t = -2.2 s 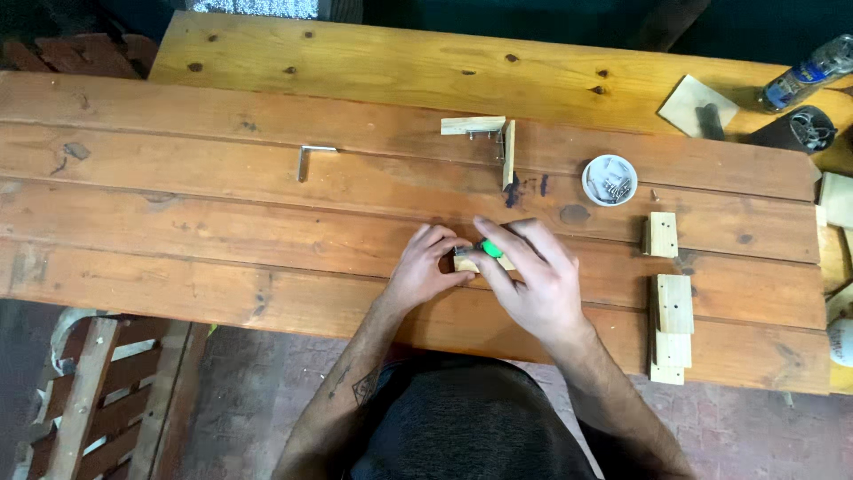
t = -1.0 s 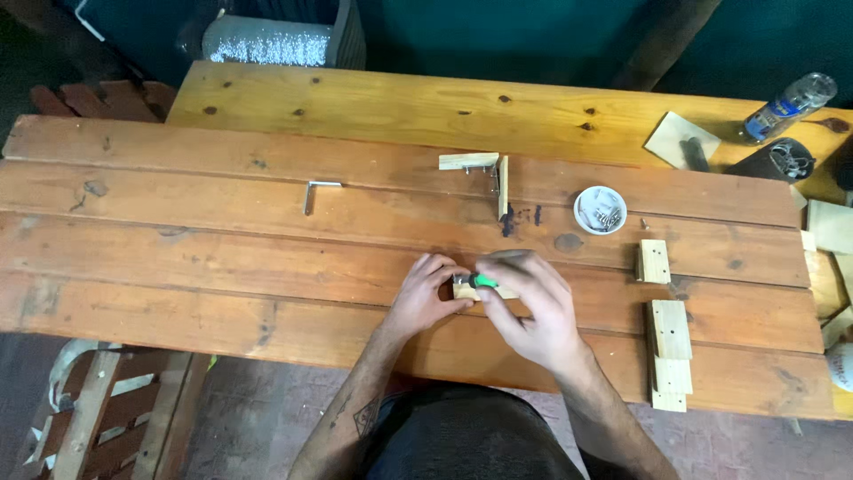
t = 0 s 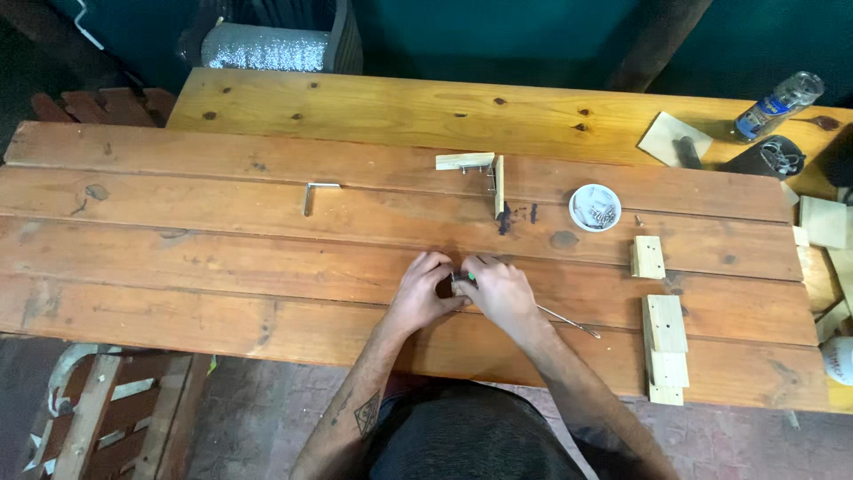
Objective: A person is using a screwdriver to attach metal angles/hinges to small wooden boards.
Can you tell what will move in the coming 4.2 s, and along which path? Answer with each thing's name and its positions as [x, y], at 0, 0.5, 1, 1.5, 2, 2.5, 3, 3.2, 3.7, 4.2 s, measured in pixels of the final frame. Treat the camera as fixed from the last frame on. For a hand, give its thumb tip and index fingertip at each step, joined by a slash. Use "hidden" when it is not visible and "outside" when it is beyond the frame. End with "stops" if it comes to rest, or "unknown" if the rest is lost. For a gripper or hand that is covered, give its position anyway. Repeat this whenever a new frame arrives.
green-capped screwdriver: [530, 303] [585, 277] [593, 289] [632, 368] [670, 383] [706, 378] [637, 359] [641, 356] [656, 360] [691, 376]
drilled wooden board: [467, 288] [485, 283] [487, 285] [553, 291] [606, 314] [606, 314] [581, 294] [587, 296] [606, 308] [621, 303]
metal angle bracket: [453, 277] [466, 277] [446, 282] [432, 287] [441, 291] stops
left hand: [463, 302]/[456, 277] [468, 301]/[464, 272] [440, 263]/[452, 267] [426, 260]/[447, 263] [436, 267]/[448, 267] stops
right hand: [465, 284]/[469, 274] [529, 242]/[536, 247] [524, 259]/[518, 247] [551, 316]/[560, 292] [614, 313]/[632, 303] [634, 304]/[652, 292] [565, 312]/[575, 287] [574, 319]/[562, 288] [571, 311]/[587, 282] [628, 309]/[632, 300]

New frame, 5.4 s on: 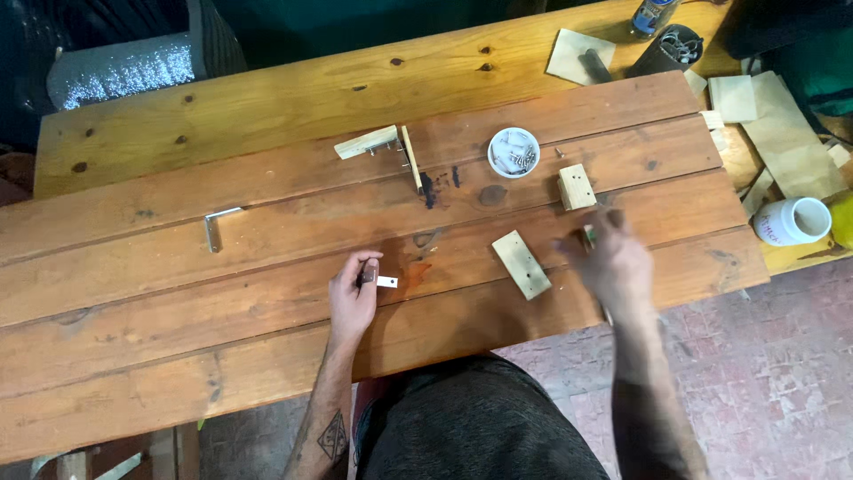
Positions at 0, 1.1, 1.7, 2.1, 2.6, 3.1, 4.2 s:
green-capped screwdriver: [602, 251] [674, 259] [646, 256] [685, 230] [658, 241] [650, 238] [687, 234]
drilled wooden board: [600, 232] [658, 211] [617, 227] [605, 176] [571, 185] [572, 187] [606, 170]
right hand: [556, 246]/[581, 229] [665, 223]/[646, 183] [629, 222]/[629, 210] [609, 186]/[631, 182] [579, 219]/[581, 201] [561, 203]/[590, 194] [608, 183]/[630, 177]

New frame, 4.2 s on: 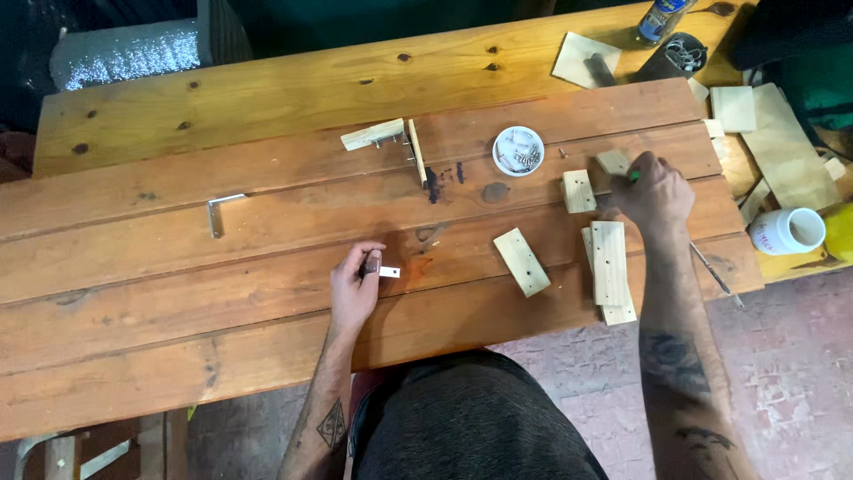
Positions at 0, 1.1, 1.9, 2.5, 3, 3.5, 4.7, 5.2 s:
green-capped screwdriver: [686, 239] [689, 234] [699, 287] [681, 303] [625, 298] [577, 272] [674, 320] [635, 308]
drilled wooden board: [521, 261] [521, 261] [521, 261] [521, 261] [521, 261] [538, 251] [552, 259] [552, 259]
drilled wooden board: [616, 168] [584, 173] stops
stack of short wooden blocks: [578, 191] [627, 171] [594, 184] stops
stack of long wooden boards: [609, 271] [609, 271] [609, 271] [609, 274] [608, 253] [608, 253] [607, 271] [567, 267]
right hand: [611, 186]/[633, 181] [605, 188]/[642, 177] [594, 237]/[626, 234] [581, 262]/[616, 244] [544, 266]/[566, 254] [548, 266]/[553, 256] [585, 272]/[616, 263] [548, 275]/[576, 255]

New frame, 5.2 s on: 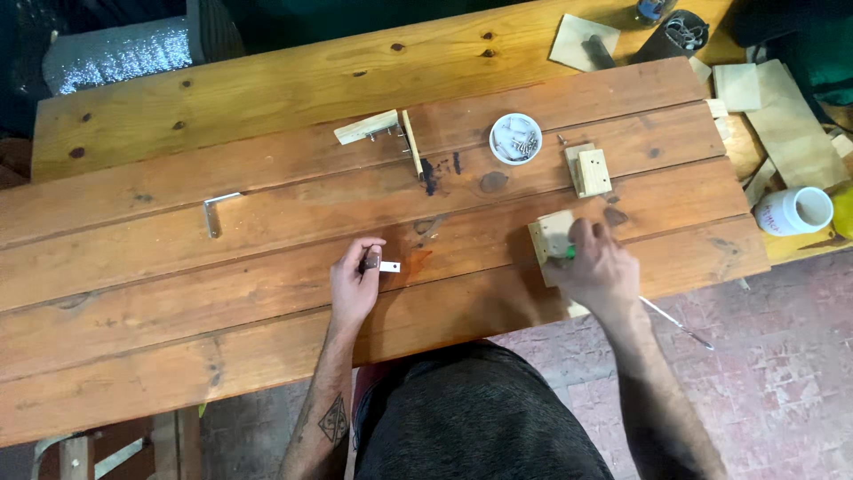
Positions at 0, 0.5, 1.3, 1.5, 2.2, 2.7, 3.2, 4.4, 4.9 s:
green-capped screwdriver: [637, 296] [629, 297] [676, 299] [664, 294] [677, 293] [676, 290] [524, 296] [524, 290] [530, 288]
drilled wooden board: [541, 253] [541, 253] [541, 253] [541, 253] [607, 231] [605, 231] [607, 242] stops
metal angle bracket: [381, 265] [380, 266] [382, 265] [383, 264] [383, 264] [384, 265] [369, 247] [213, 205] [206, 208]
stack of long wooden boards: [565, 257] [561, 258] [609, 251] [608, 278] stops
left hand: [374, 249]/[384, 245] [373, 249]/[384, 244] [375, 248]/[385, 245] [376, 248]/[386, 244] [376, 250]/[385, 245] [373, 249]/[385, 244] [369, 250]/[362, 240] [202, 211]/[208, 207] [396, 159]/[370, 153]
right hand: [548, 265]/[576, 245] [541, 265]/[570, 245] [596, 246]/[618, 234] [580, 241]/[596, 235] [596, 246]/[619, 233] [584, 237]/[609, 224] [438, 297]/[439, 279] [461, 277]/[465, 269] [465, 272]/[467, 264]

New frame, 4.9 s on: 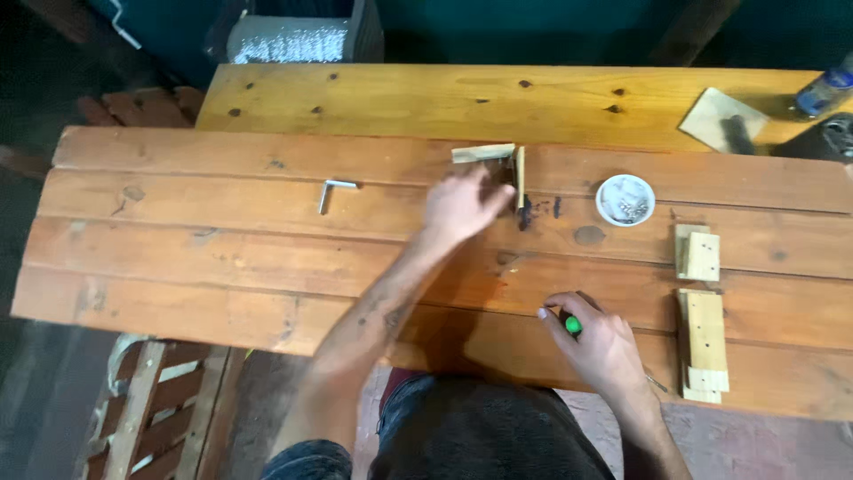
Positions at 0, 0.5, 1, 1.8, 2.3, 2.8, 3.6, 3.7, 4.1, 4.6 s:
green-capped screwdriver: [609, 351] [619, 351] [586, 331] [614, 332] [603, 333] [602, 333] [588, 283] [617, 281] [546, 269] [521, 270]
two boards joined by bracket: [507, 163] [518, 194] [496, 265] [505, 285] stops
left hand: [510, 187]/[483, 175] [493, 231]/[499, 215] [448, 275]/[467, 269] [473, 295]/[493, 260] [486, 301]/[483, 256] [495, 296]/[493, 266] stops
right hand: [545, 313]/[548, 306] [574, 324]/[577, 319] [545, 310]/[546, 303] [539, 300]/[540, 269] [523, 302]/[533, 278] [523, 302]/[536, 282] [571, 290]/[577, 262] [591, 276]/[590, 250] [554, 257]/[562, 255] [521, 264]/[526, 238]

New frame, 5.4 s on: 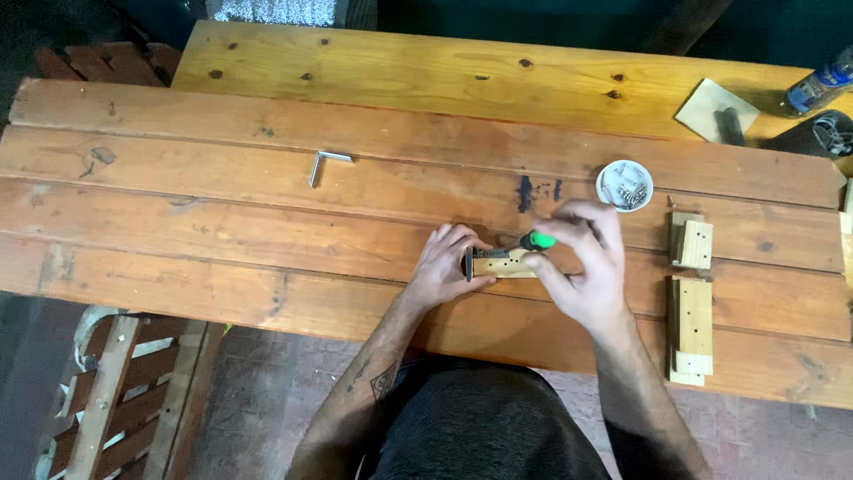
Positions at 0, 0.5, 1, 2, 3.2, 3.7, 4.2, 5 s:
green-capped screwdriver: [526, 243] [532, 236] [549, 241] [543, 237] [535, 246] [544, 232] [587, 282] [581, 283]
right hand: [529, 248]/[538, 222] [551, 229]/[538, 213] [547, 253]/[531, 240] [528, 230]/[524, 212] [558, 247]/[545, 221] [571, 228]/[543, 195] [511, 248]/[518, 251] [512, 254]/[505, 240]

